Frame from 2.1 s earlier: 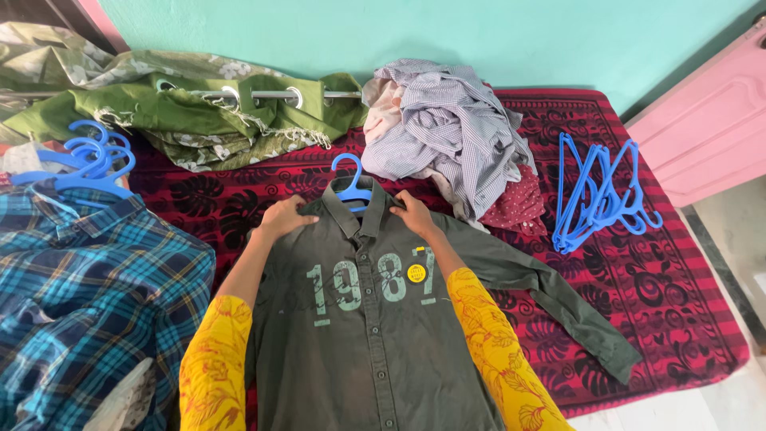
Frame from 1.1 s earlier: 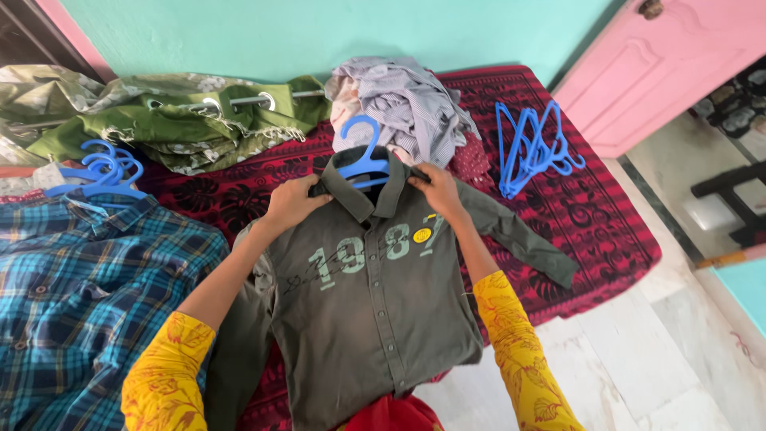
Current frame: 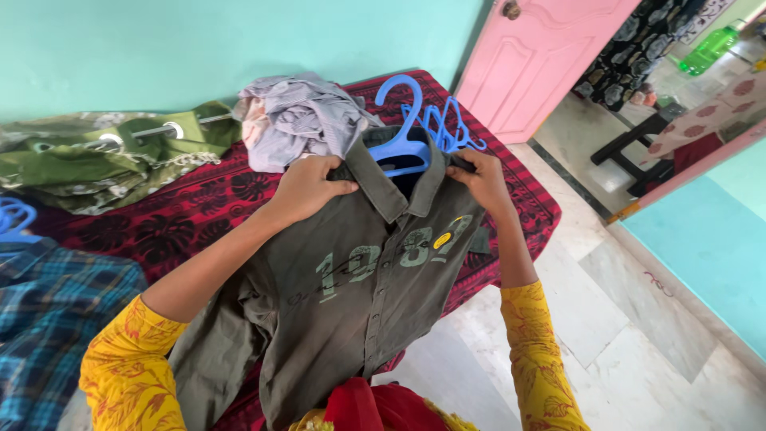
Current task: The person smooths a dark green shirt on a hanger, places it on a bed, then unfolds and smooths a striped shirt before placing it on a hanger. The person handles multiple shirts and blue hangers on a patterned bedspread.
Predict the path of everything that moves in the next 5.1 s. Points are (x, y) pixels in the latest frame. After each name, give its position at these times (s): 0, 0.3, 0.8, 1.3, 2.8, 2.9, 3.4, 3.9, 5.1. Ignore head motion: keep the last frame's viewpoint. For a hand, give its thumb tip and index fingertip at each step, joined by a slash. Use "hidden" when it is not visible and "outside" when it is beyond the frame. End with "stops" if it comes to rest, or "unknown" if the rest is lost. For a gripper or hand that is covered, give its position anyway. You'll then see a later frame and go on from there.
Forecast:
dark green 1987 shirt on a blue hanger: (369, 269) (412, 267) (471, 272) (516, 300) (500, 248) (491, 235) (462, 220) (446, 225) (440, 235)
bunch of blue plastic hangers: (448, 129) (448, 129) (448, 129) (448, 129) (448, 129) (448, 129) (448, 129) (415, 121) (369, 110)
left hand: (355, 188)/(336, 178) (409, 189)/(391, 176) (490, 209)/(477, 190) (544, 260)/(537, 236) (479, 205)/(477, 188) (459, 192)/(459, 179) (402, 162)/(399, 151) (385, 176)/(381, 164) (384, 193)/(379, 183)
right hand: (446, 170)/(451, 159) (508, 175)/(515, 163) (595, 202)/(606, 192) (666, 242)/(683, 230) (565, 168)/(567, 157) (542, 156)/(545, 146) (472, 136)/(474, 130) (439, 149)/(436, 131) (375, 142)/(359, 126)

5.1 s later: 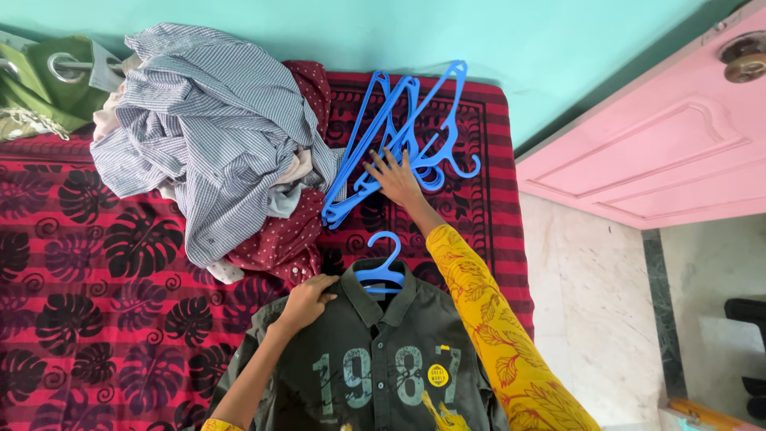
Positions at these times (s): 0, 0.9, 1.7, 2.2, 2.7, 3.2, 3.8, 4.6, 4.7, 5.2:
dark green 1987 shirt on a blue hanger: (377, 381) (383, 385) (384, 368) (372, 376) (385, 367) (377, 387) (377, 377) (384, 367) (386, 367) (376, 377)
bunch of blue plastic hangers: (395, 141) (403, 165) stops
left hand: (333, 296)/(337, 277) (288, 306)/(277, 286) (285, 257)/(275, 245) (265, 290)/(237, 274) outside outside outside outside outside outside
right hand: (379, 190)/(365, 163) (469, 310)/(468, 296) (471, 269)/(477, 256) (502, 301)/(510, 291) outside outside outside/(503, 418) outside outside outside

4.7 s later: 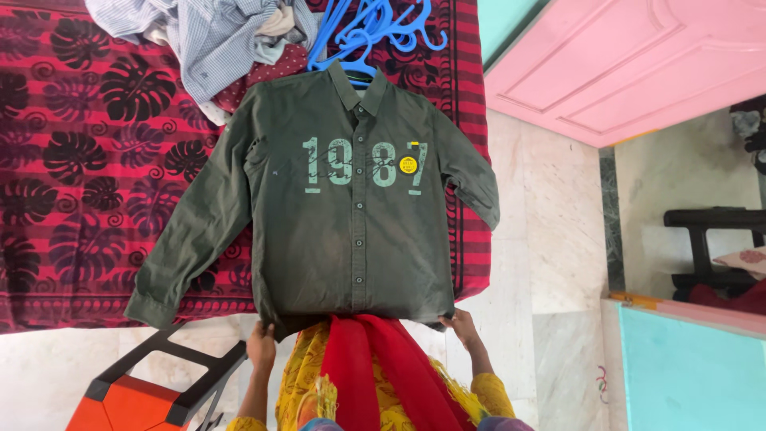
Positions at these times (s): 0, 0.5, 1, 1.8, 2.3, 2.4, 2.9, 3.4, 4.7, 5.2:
dark green 1987 shirt on a blue hanger: (356, 201) (347, 203) (350, 204) (353, 202) (352, 206) (354, 207) (358, 202) (364, 201) (371, 200) (340, 167)
left hand: (273, 317)/(268, 318) (280, 322)/(249, 313) (250, 330)/(254, 316) (262, 297)/(242, 292) (160, 279)/(118, 275) (163, 282)/(141, 283) (82, 245)/(69, 246) (239, 211)/(233, 190) (99, 236)/(81, 231) (268, 69)/(268, 66)
right hand: (434, 314)/(434, 309) (426, 318)/(425, 308) (433, 316)/(432, 313) (454, 249)/(474, 239) (353, 240)/(351, 229) (321, 245)/(317, 236) (262, 249)/(269, 241) (277, 247)/(288, 238) (304, 222)/(300, 217) (353, 99)/(354, 95)

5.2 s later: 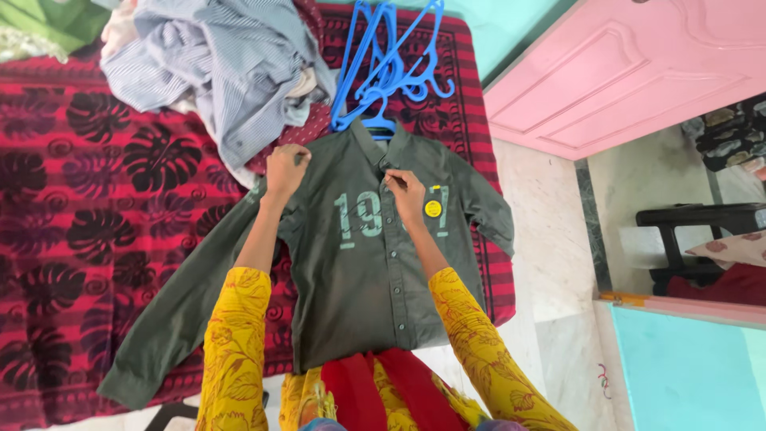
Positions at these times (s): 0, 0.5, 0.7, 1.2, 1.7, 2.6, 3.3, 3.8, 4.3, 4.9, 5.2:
dark green 1987 shirt on a blue hanger: (383, 245) (378, 225) (372, 218) stops
bunch of blue plastic hangers: (390, 66) (390, 66) (390, 66) (377, 64) (374, 59) (314, 14) (71, 113) outside outside outside outside
left hand: (307, 156)/(306, 154) (325, 123)/(327, 119) (329, 110)/(330, 101) (339, 91)/(330, 83) (335, 95)/(326, 80) (296, 84)/(278, 66) (81, 189)/(53, 173) outside outside outside (64, 152)/(64, 145)
right hand: (389, 177)/(389, 173) (377, 125)/(379, 121) (377, 104)/(381, 97) (374, 85)/(390, 90) (370, 92)/(382, 79) (329, 49)/(341, 20) (103, 162)/(103, 134) outside outside outside (129, 164)/(125, 159)

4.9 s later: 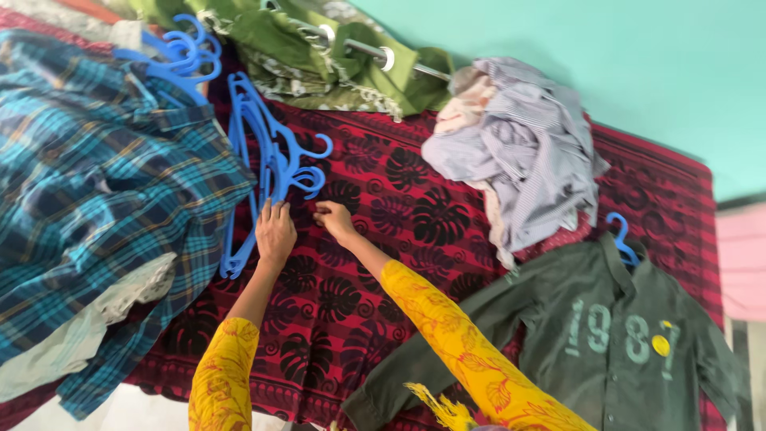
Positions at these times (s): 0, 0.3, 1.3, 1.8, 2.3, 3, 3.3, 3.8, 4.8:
dark green 1987 shirt on a blue hanger: (610, 353) (610, 353) (610, 353) (610, 353) (610, 353) (610, 353) (610, 353) (686, 410) (666, 400)
blue and white striped shirt: (527, 153) (527, 153) (529, 146) (564, 153) (521, 187) (421, 309) (331, 358) (314, 430) (401, 405)
left hand: (289, 216)/(287, 205) (372, 198)/(374, 193) (517, 182)/(508, 171) (495, 208)/(494, 207) (441, 206)/(426, 172) (375, 272)/(351, 250) (229, 334)/(207, 310) (259, 379)/(234, 359) (411, 364)/(425, 355)
right hand: (312, 211)/(311, 201) (409, 222)/(406, 216) (541, 177)/(549, 174) (533, 182)/(539, 177) (444, 264)/(444, 251) (417, 354)/(415, 344) (432, 368)/(455, 364) (420, 391)/(425, 382) outside

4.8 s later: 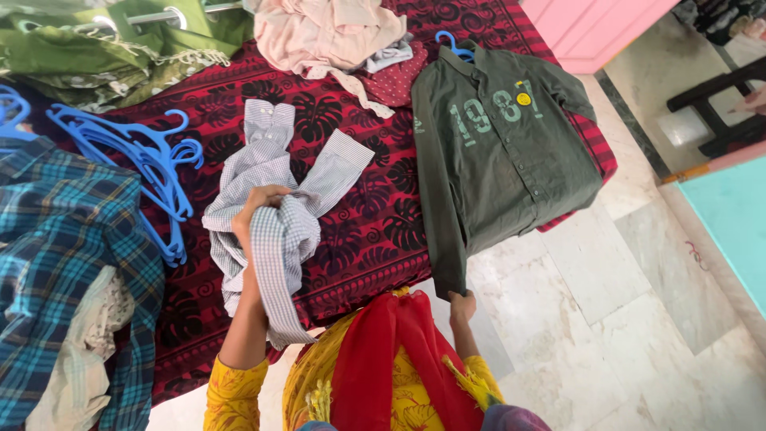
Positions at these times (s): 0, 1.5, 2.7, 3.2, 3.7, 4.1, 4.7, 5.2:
blue and white striped shirt: (269, 221) (300, 255) (347, 275) (342, 270) (345, 279) (347, 292) (329, 307) (313, 287)
left hand: (275, 203)/(285, 194) (292, 272)/(282, 273) (369, 303)/(369, 306) (352, 325)/(348, 328) (351, 319)/(348, 321) (343, 312)/(350, 303) (283, 294)/(287, 289) (276, 287)/(281, 282)
right hand: (446, 282)/(460, 284) (351, 252)/(354, 249) (360, 247)/(353, 235) (374, 246)/(371, 236) (373, 241)/(369, 227) (369, 242)/(366, 231) (335, 238)/(331, 215) (285, 225)/(286, 207)

